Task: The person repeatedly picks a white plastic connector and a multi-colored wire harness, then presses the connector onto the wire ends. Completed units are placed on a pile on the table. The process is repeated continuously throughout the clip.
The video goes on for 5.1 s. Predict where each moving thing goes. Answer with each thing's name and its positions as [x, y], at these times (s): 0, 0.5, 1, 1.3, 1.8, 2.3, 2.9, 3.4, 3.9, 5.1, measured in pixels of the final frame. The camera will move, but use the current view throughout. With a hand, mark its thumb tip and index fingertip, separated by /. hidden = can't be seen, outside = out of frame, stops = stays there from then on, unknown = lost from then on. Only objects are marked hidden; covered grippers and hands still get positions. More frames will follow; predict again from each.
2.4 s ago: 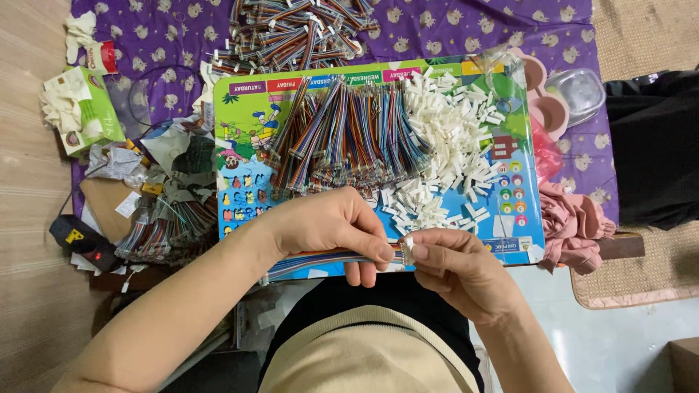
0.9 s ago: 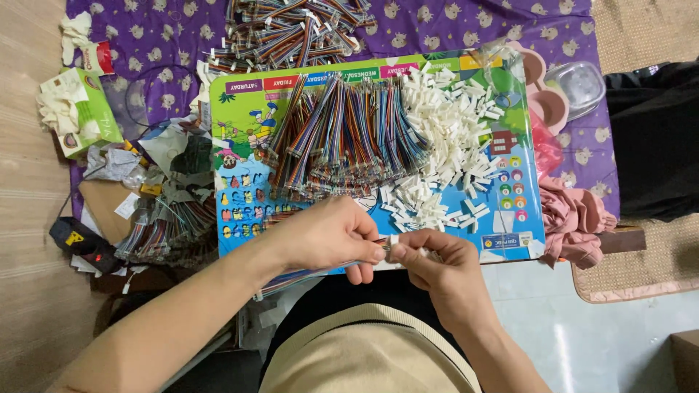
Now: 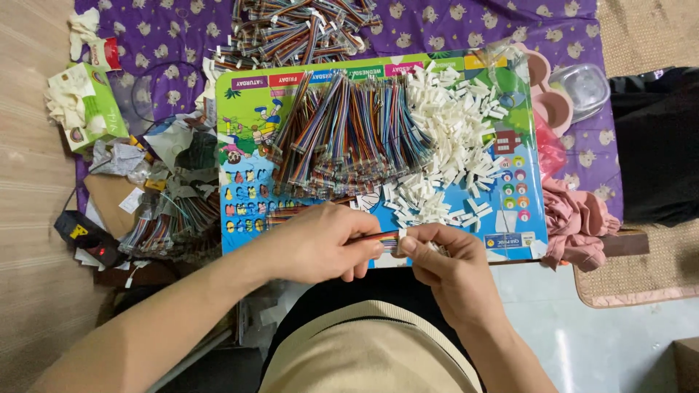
multi-colored wire harness: [333, 246] [334, 245] [329, 214] [329, 214] [329, 214] [329, 214] hidden hidden hidden hidden
multi-colored wire harness: hidden hidden hidden [336, 170] [368, 172] [360, 198] [372, 255] [370, 252] [370, 255] [346, 266]
white plastic connector: [401, 241] [395, 239] [384, 218] hidden hidden hidden hidden hidden hidden hidden
left hand: [384, 249]/[366, 264] [379, 245]/[361, 259] [318, 165]/[311, 160] [312, 160]/[308, 180] [392, 220]/[379, 243] [367, 169]/[383, 181] [421, 225]/[409, 245] [411, 229]/[386, 250] [409, 225]/[392, 247] [394, 251]/[394, 261]
right hand: [407, 242]/[401, 242] [399, 240]/[396, 240] [439, 211]/[426, 215] [384, 209]/[368, 215] [374, 232]/[370, 235] [379, 255]/[380, 269] [443, 191]/[407, 198] [416, 199]/[401, 208] [418, 202]/[398, 208] [402, 245]/[395, 227]

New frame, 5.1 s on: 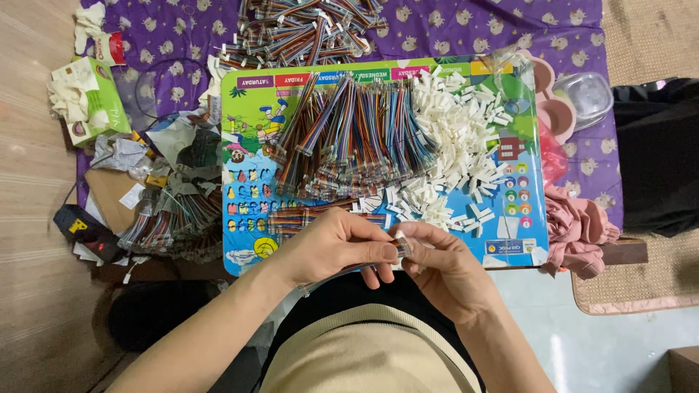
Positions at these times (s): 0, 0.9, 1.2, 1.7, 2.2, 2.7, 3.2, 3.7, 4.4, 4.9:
multi-colored wire harness: [349, 269] [333, 265] [334, 266] [332, 263] [328, 269] [331, 269] [337, 254] [329, 232] [335, 226] [335, 226]
multi-colored wire harness: [325, 114] [325, 114] [325, 114] [325, 114] [325, 114] [325, 114] [325, 114] [325, 114] [342, 118] [379, 168]
white plastic connector: [401, 240] [410, 256] [410, 258] [405, 255] [401, 254] [398, 260] [403, 250] [390, 226] [394, 222] hidden
left hand: [400, 256]/[399, 265] [396, 263]/[386, 278] [395, 266]/[384, 278] [392, 263]/[380, 275] [393, 265]/[379, 278] [387, 264]/[365, 283] [389, 255]/[367, 265] [383, 229]/[379, 241] [334, 152]/[320, 155] [378, 226]/[380, 215]
right hand: [405, 249]/[399, 230] [420, 256]/[410, 250] [420, 259]/[406, 250] [413, 258]/[402, 252] [403, 257]/[401, 259] [397, 262]/[398, 271] [406, 252]/[401, 250] [405, 233]/[402, 234] [407, 212]/[391, 214] [379, 227]/[379, 241]

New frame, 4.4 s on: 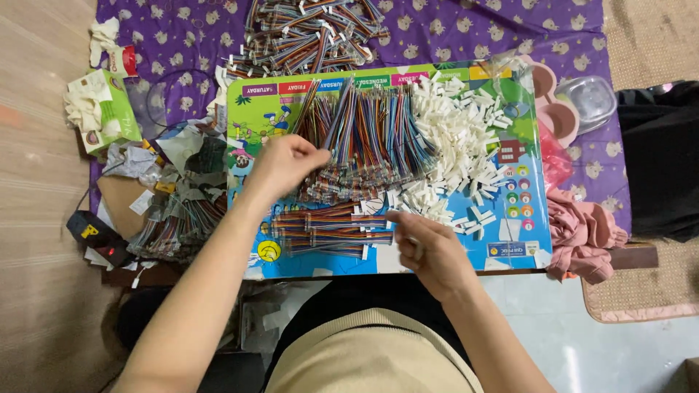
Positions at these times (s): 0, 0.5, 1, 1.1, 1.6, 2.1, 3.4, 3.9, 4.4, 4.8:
multi-colored wire harness: [337, 122] [370, 168] [346, 186] [343, 191] [352, 254] [353, 258] [335, 260] [323, 263] [320, 257] [321, 254]
white plastic connector: hidden hidden hidden hidden hidden hidden [404, 239] [404, 250] [404, 257] [401, 258]
left hand: [331, 155]/[318, 159] [372, 225]/[375, 215] [354, 158]/[365, 171] [340, 142]/[355, 144] [403, 235]/[404, 240] [402, 242]/[404, 240] [387, 247]/[387, 261] [381, 264]/[375, 277] [384, 262]/[372, 273] [384, 265]/[371, 271]
right hand: [403, 213]/[387, 216] [374, 228]/[374, 242] [369, 250]/[388, 277] [366, 255]/[361, 273] [412, 203]/[414, 238] [413, 209]/[392, 216] [414, 223]/[390, 226] [410, 254]/[403, 247] [412, 260]/[404, 252] [410, 259]/[404, 258]

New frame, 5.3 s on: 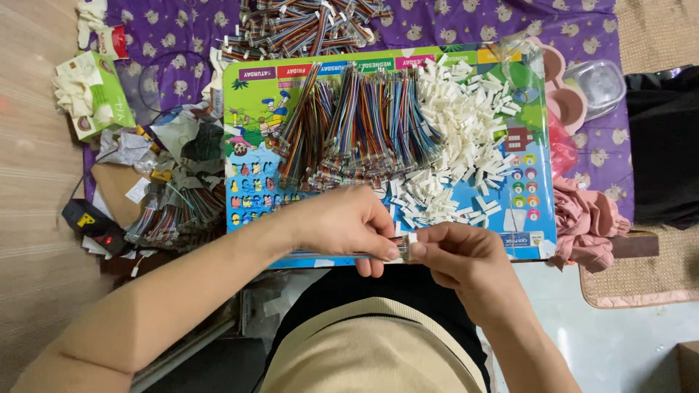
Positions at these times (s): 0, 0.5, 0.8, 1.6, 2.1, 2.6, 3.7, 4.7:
multi-colored wire harness: [336, 254] [347, 258] [340, 268] [344, 245] [340, 231] [346, 215] hidden [336, 205]
multi-colored wire harness: hidden hidden hidden hidden hidden hidden [373, 144] [373, 182]
white plastic connector: [412, 246] [417, 249] [406, 259] [407, 238] [411, 233] [407, 217] hidden [408, 202]
left hand: [396, 258]/[383, 266] [399, 253]/[389, 273] [391, 263]/[375, 281] [391, 240]/[368, 253] [398, 240]/[386, 241] [346, 157]/[340, 162] [370, 195]/[391, 198] [380, 153]/[394, 163]
right hand: [415, 250]/[413, 247] [420, 254]/[415, 247] [404, 266]/[407, 267] [408, 242]/[405, 242] [413, 238]/[412, 238] [406, 217]/[407, 218] [382, 212]/[375, 218] [383, 244]/[378, 263]

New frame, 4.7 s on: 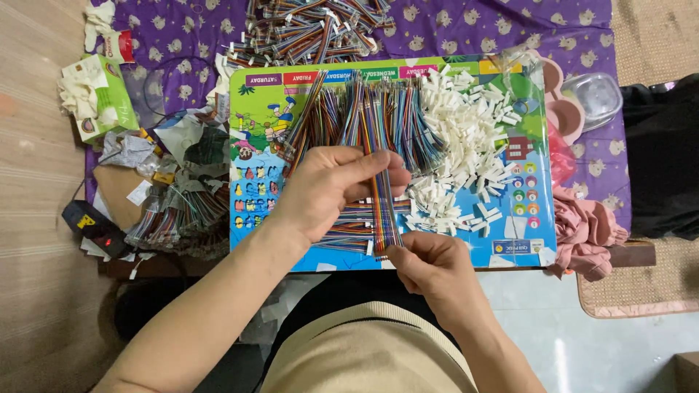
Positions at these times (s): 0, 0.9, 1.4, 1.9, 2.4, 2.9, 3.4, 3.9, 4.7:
multi-colored wire harness: [379, 186] [374, 264] [373, 274] [370, 272] [358, 278] [357, 254] [347, 277] [337, 264] [338, 256]
white plastic connector: hidden hidden hidden hidden hidden [416, 235] [402, 242] [411, 247] [409, 257]
left hand: [387, 158]/[400, 168] [425, 237]/[423, 242] [413, 241]/[415, 244] [414, 236]/[417, 238] [412, 241]/[415, 242] [395, 222]/[396, 235] [398, 268]/[396, 275] [394, 265]/[385, 277] [395, 265]/[378, 272]
right hand: [387, 247]/[382, 266] [434, 203]/[423, 234] [424, 207]/[410, 219] [425, 200]/[411, 237] [421, 210]/[407, 244] [425, 233]/[409, 204] [409, 245]/[405, 226] [417, 249]/[404, 239] [417, 257]/[405, 248]

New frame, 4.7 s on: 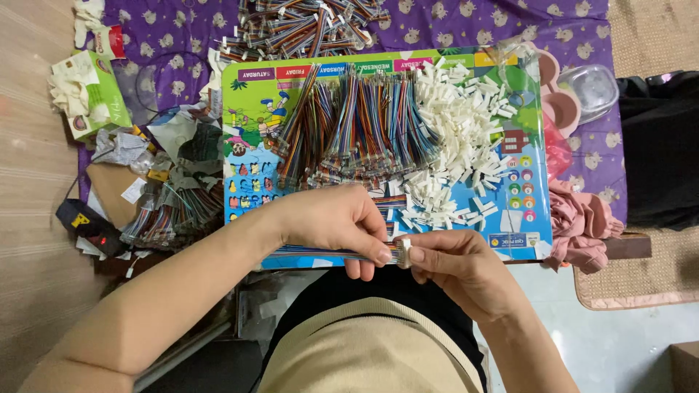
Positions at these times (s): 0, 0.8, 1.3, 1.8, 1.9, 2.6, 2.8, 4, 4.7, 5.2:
multi-colored wire harness: [333, 253] [331, 258] [331, 253] [330, 250] [331, 249] [333, 254] [334, 257] [344, 248] [350, 210] [354, 188]
white plastic connector: [405, 253] [403, 253] [402, 258] [400, 255] [399, 256] [404, 255] [405, 256] [407, 245] [408, 204] [402, 183]
left hand: [391, 261]/[374, 269] [384, 267]/[384, 271] [382, 266]/[382, 270] [384, 266]/[375, 273] [384, 265]/[375, 273] [390, 259]/[378, 268] [392, 263]/[379, 271] [399, 252]/[383, 270] [383, 210]/[376, 225] [348, 194]/[354, 187]
right hand: [413, 253]/[401, 244] [407, 257]/[400, 247] [406, 260]/[398, 250] [405, 258]/[399, 252] [404, 259]/[397, 253] [408, 255]/[402, 254] [406, 257]/[403, 259] [410, 247]/[409, 245] [424, 204]/[422, 206] [446, 135]/[476, 122]

